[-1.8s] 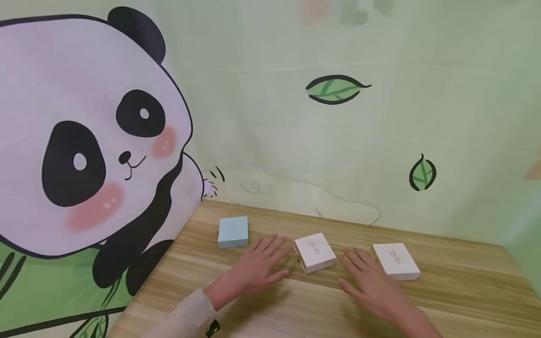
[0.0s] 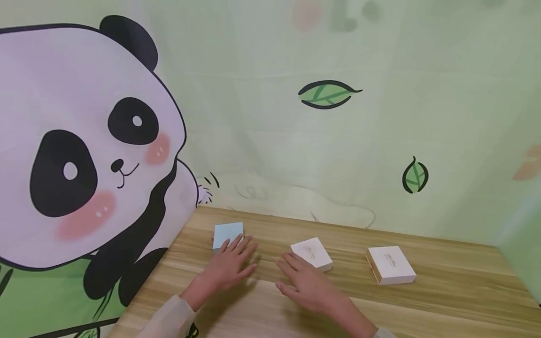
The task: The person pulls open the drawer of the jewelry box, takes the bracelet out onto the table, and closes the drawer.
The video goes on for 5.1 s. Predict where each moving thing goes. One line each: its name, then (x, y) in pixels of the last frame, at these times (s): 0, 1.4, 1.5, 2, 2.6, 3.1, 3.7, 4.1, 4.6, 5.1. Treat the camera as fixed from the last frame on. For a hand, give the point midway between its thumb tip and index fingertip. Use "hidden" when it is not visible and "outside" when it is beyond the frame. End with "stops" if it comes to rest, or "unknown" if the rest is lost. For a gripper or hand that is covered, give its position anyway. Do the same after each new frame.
left hand: (255, 246) (248, 235) (248, 232) (244, 230) (242, 232) (236, 238) (236, 239) (236, 239) (245, 230) (244, 232)
right hand: (274, 262) (268, 257) (267, 255) (264, 257) stops

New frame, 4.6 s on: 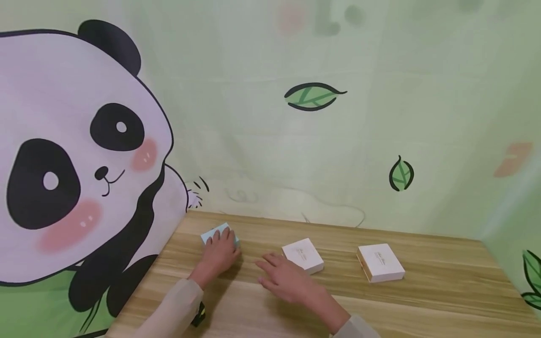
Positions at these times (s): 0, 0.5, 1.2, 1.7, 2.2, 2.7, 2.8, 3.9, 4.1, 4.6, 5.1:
left hand: (236, 233) (235, 235) (234, 235) (231, 238) (230, 238) (227, 237) (226, 238) (224, 240) (229, 238) stops
right hand: (255, 261) (254, 263) (255, 262) (255, 262) (255, 263) (255, 263) (254, 263) (253, 264) (252, 261) (246, 255) (240, 241)

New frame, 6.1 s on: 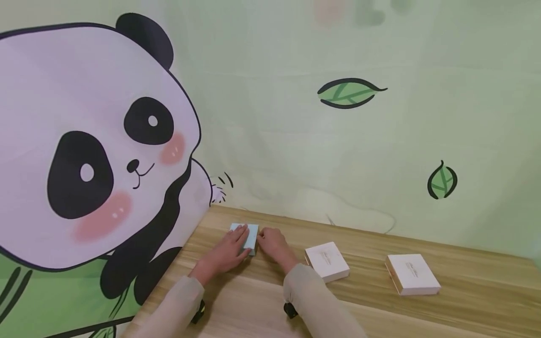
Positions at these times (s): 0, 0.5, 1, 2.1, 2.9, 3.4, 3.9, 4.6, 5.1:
right hand: (257, 232) (259, 235) (268, 236) (279, 235) (278, 228) (257, 232) unknown

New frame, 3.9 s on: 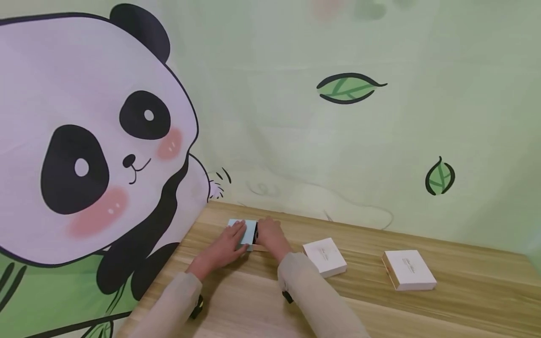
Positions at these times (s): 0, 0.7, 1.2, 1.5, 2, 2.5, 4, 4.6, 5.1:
pale bangle bracelet: hidden (263, 234) (262, 242) (257, 262) (263, 267) stops

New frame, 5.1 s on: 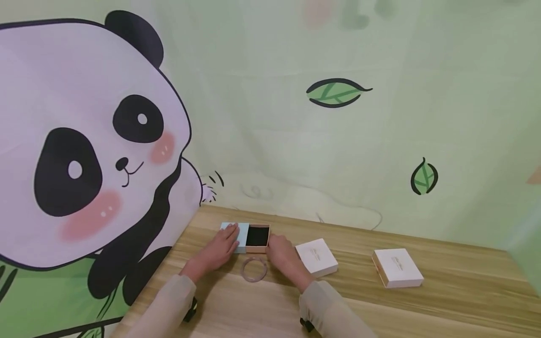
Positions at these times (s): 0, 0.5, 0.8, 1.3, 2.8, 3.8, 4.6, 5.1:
light blue jewelry box: (234, 237) (235, 237) (234, 237) (235, 237) (235, 236) (238, 235) (248, 232) (247, 233)
left hand: (238, 230) (238, 230) (238, 230) (238, 231) (238, 230) (244, 232) (247, 234) (253, 240)
right hand: (266, 241) (260, 241) (258, 244) (251, 245) (268, 241) (312, 246) (319, 244) (318, 242)

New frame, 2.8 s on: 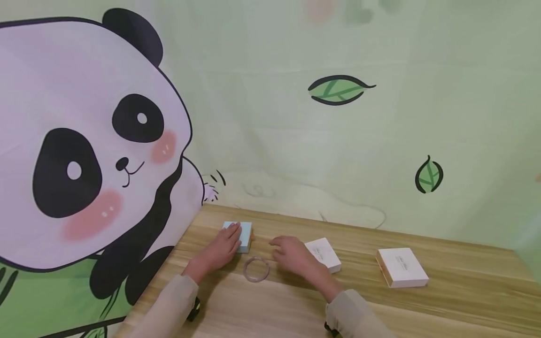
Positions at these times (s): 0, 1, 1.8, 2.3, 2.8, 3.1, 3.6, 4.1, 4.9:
light blue jewelry box: (237, 236) (240, 235) (249, 232) stops
pale bangle bracelet: (256, 269) (256, 269) (256, 269) (255, 269) (249, 259) (248, 256) (243, 254) stops
left hand: (240, 229) (246, 231) (249, 233) (255, 240) (251, 235) (249, 234) (248, 233) (248, 234) (236, 235)
right hand: (270, 240) (314, 245) (322, 243) (320, 242) (322, 241) (324, 242) (324, 245) stops

